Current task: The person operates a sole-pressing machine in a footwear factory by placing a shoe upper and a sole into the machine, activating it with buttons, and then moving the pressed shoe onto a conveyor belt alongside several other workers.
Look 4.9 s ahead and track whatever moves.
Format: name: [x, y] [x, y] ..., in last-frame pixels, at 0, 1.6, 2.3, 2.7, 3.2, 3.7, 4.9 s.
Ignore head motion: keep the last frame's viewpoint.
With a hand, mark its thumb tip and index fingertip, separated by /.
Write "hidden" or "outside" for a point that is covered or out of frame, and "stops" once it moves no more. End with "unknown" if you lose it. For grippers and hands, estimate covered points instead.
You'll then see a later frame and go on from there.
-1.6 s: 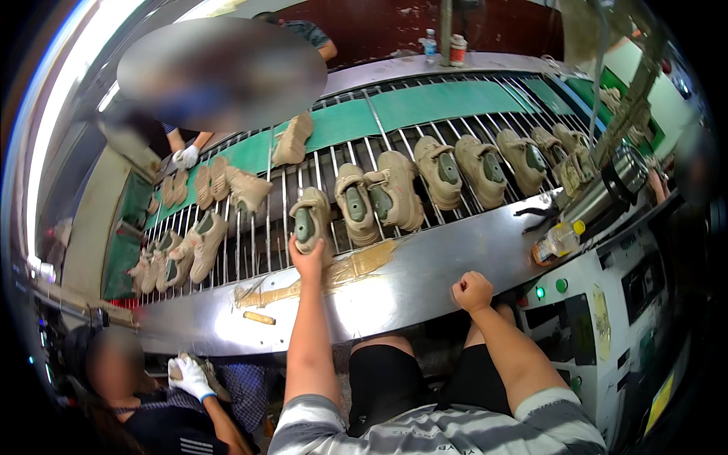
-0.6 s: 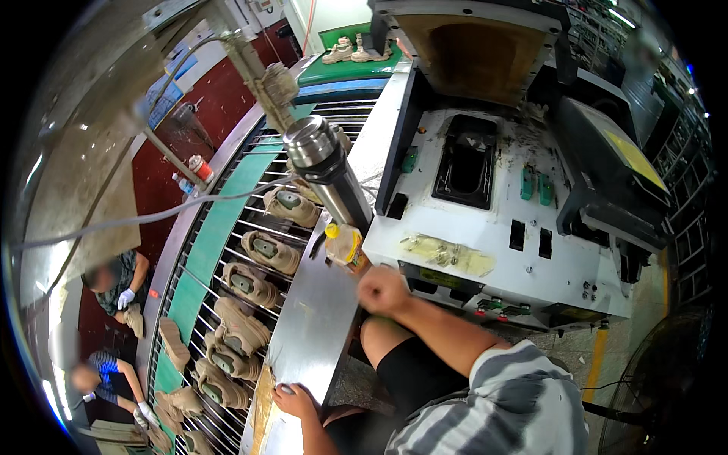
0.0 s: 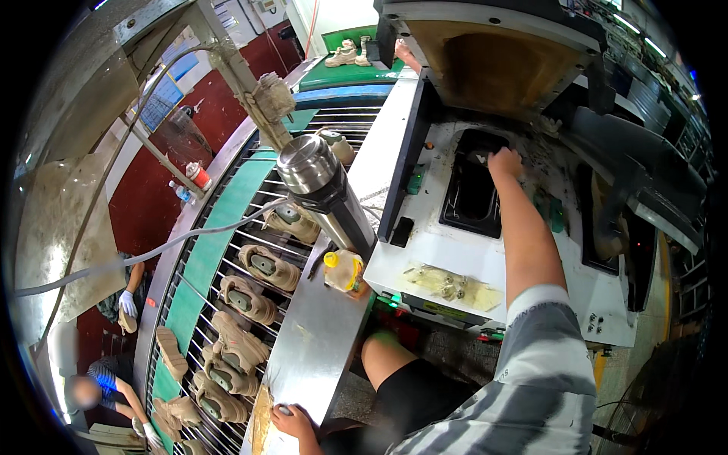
beige sneaker on a green last: [607, 231] [599, 199] [630, 257] [409, 355] [257, 454] [221, 420] [218, 410]
beige sneaker on a green last: [181, 413] [181, 413] [181, 413] [181, 413] [181, 413] [181, 413] [187, 392]
left hand: [287, 408]/[280, 407] [290, 404]/[281, 405] [327, 402]/[314, 400] [380, 437]/[359, 406] outside [232, 425]/[219, 430] [188, 403]/[189, 399]
right hand: [493, 153]/[503, 152] [589, 204]/[608, 180] [611, 247]/[626, 235] [442, 376]/[422, 347] [278, 435]/[277, 431] [275, 395]/[279, 391] [272, 403]/[275, 402]

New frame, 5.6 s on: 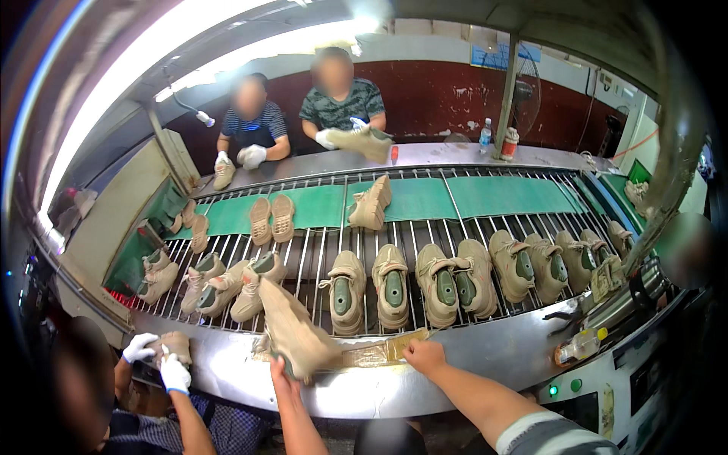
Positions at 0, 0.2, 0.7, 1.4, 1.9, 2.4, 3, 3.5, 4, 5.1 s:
beige sneaker on a green last: [296, 333] [326, 399] [503, 454] outside outside outside hidden hidden hidden hidden
left hand: [282, 357]/[282, 343] [310, 419]/[308, 398] outside/[448, 440] outside [544, 454]/outside outside outside outside outside [357, 367]/[347, 352]
right hand: [407, 349]/[414, 351] [408, 354]/[414, 346] [526, 436]/[488, 421] outside outside outside unknown

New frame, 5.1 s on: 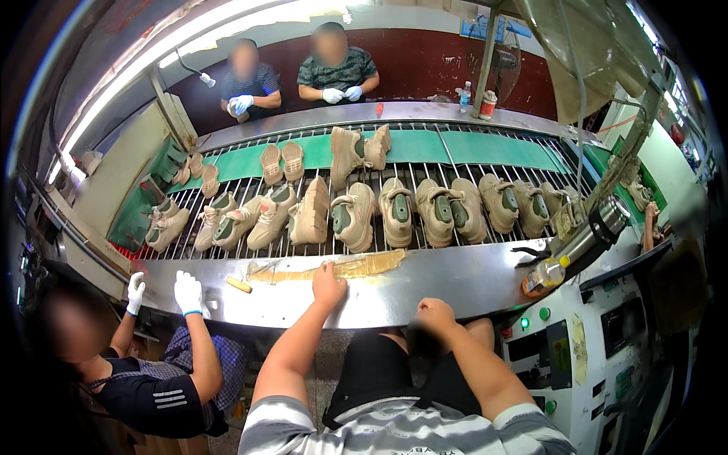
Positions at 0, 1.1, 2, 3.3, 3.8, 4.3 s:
beige sneaker on a green last: [309, 213] [284, 268] [565, 354] [628, 323] stops
left hand: [342, 280]/[333, 266] [257, 263]/[277, 264] [449, 339]/[452, 339] [378, 296]/[376, 294] [503, 421]/[512, 425] outside
right hand: [422, 311]/[425, 310] [415, 312]/[419, 313] [574, 366]/[568, 353] [594, 301]/[605, 292] [546, 313]/[551, 301] [476, 434]/[477, 434]

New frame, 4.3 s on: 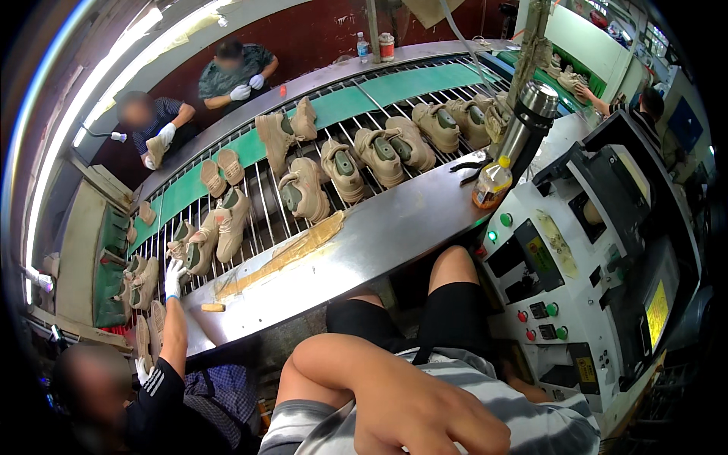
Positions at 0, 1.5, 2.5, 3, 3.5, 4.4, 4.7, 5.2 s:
beige sneaker on a green last: hidden hidden hidden hidden [652, 295] [654, 304] [666, 315] [624, 336]
beige sneaker on a green last: [274, 139] [274, 139] [281, 135] [249, 147] [334, 234] [364, 230] stops
left hand: outside [263, 137]/[250, 141] [266, 114]/[268, 126] [212, 167]/[222, 158] [301, 275]/[323, 260] [382, 304]/[385, 305] [388, 304]/[389, 306] [437, 312]/[434, 305]
right hand: [497, 362]/[498, 360] [366, 206]/[371, 205] [362, 205]/[366, 205] [358, 205]/[364, 205] [420, 246]/[420, 243] [651, 301]/[665, 307] [651, 318]/[663, 338] [607, 342]/[610, 333]

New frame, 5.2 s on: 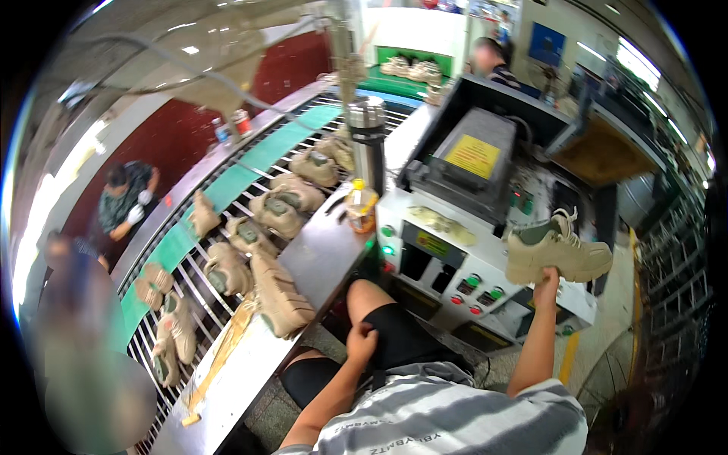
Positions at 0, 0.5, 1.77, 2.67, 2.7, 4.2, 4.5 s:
beige sneaker on a green last: [555, 254] [259, 301] [210, 290] stops
beige sneaker on a green last: [279, 295] hidden [319, 293] [583, 204] [581, 207] [580, 226] hidden
left hand: [374, 331]/[369, 327] [251, 337]/[260, 317] [275, 320]/[273, 317] [273, 325]/[271, 326] [273, 325]/[271, 327] [318, 297]/[317, 300] [304, 307]/[303, 311]
right hand: [544, 268]/[543, 259] [312, 324]/[305, 307] [353, 298]/[337, 293] [576, 212]/[588, 203] [573, 213]/[585, 205] [436, 248]/[440, 250] [440, 191]/[444, 200]

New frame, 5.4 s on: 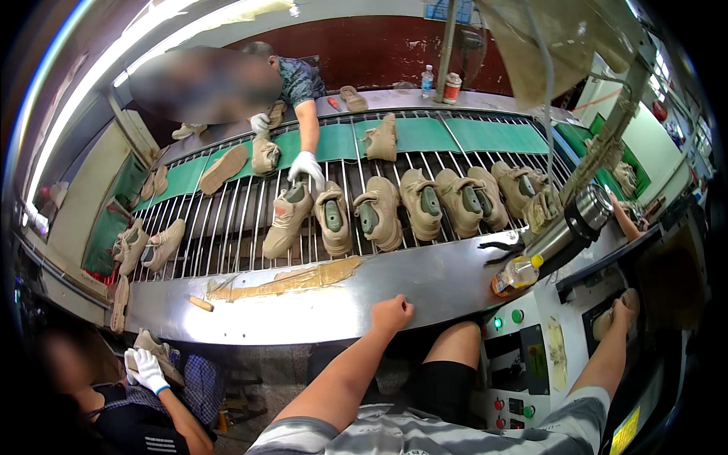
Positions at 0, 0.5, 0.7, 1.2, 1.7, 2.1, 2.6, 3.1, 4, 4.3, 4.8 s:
beige sneaker on a green last: [615, 315] [619, 348] [592, 349] [301, 275] [278, 220] [285, 224] stops
beige sneaker on a green last: [381, 139] [381, 139] [381, 139] [381, 139] [381, 139] [381, 139] [381, 139] [386, 141] [381, 160] [391, 207] [555, 363]
left hand: [409, 305]/[404, 307] [413, 312]/[408, 307] [425, 344]/[424, 328] [274, 299]/[287, 285] [279, 233]/[265, 226] [306, 240]/[300, 233] [312, 224]/[317, 236] [326, 222]/[328, 234] [326, 221]/[327, 233] [325, 221]/[327, 230] [388, 302]/[379, 311]
right hand: [618, 305]/[633, 314] [599, 344]/[613, 352] [563, 348]/[575, 341] [383, 333]/[379, 327] [425, 356]/[423, 358] [425, 336]/[428, 328] [414, 158]/[412, 158] [396, 139]/[402, 139] [397, 148]/[393, 154] [432, 215]/[413, 205] [553, 399]/[579, 370]

